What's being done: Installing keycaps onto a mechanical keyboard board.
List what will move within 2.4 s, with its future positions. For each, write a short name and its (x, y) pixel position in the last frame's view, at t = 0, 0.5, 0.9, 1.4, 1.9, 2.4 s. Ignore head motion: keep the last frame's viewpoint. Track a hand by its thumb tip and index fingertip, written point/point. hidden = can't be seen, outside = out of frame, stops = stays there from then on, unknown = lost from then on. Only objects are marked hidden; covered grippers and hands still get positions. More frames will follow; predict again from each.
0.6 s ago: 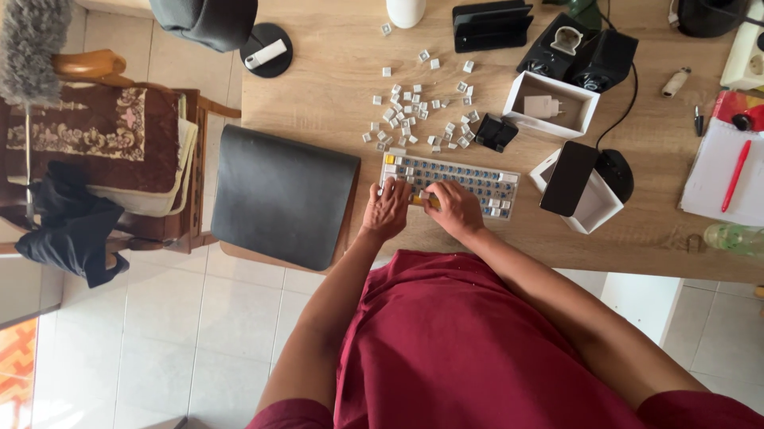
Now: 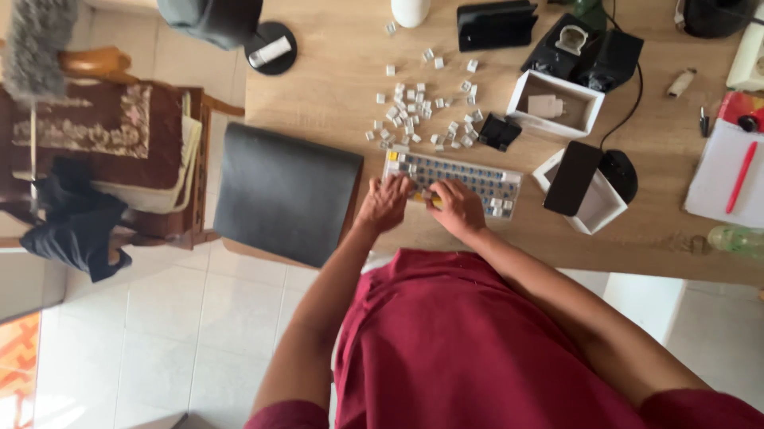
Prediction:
left hand: (402, 195)/(406, 180) (381, 185)/(377, 183) (368, 197)/(379, 201) (385, 207)/(391, 213) (386, 206)/(394, 214) (385, 205)/(388, 204)
right hand: (429, 197)/(436, 191) (410, 198)/(414, 195) (408, 201)/(414, 194) (407, 197)/(414, 195) (405, 197)/(425, 192) (407, 197)/(425, 191)

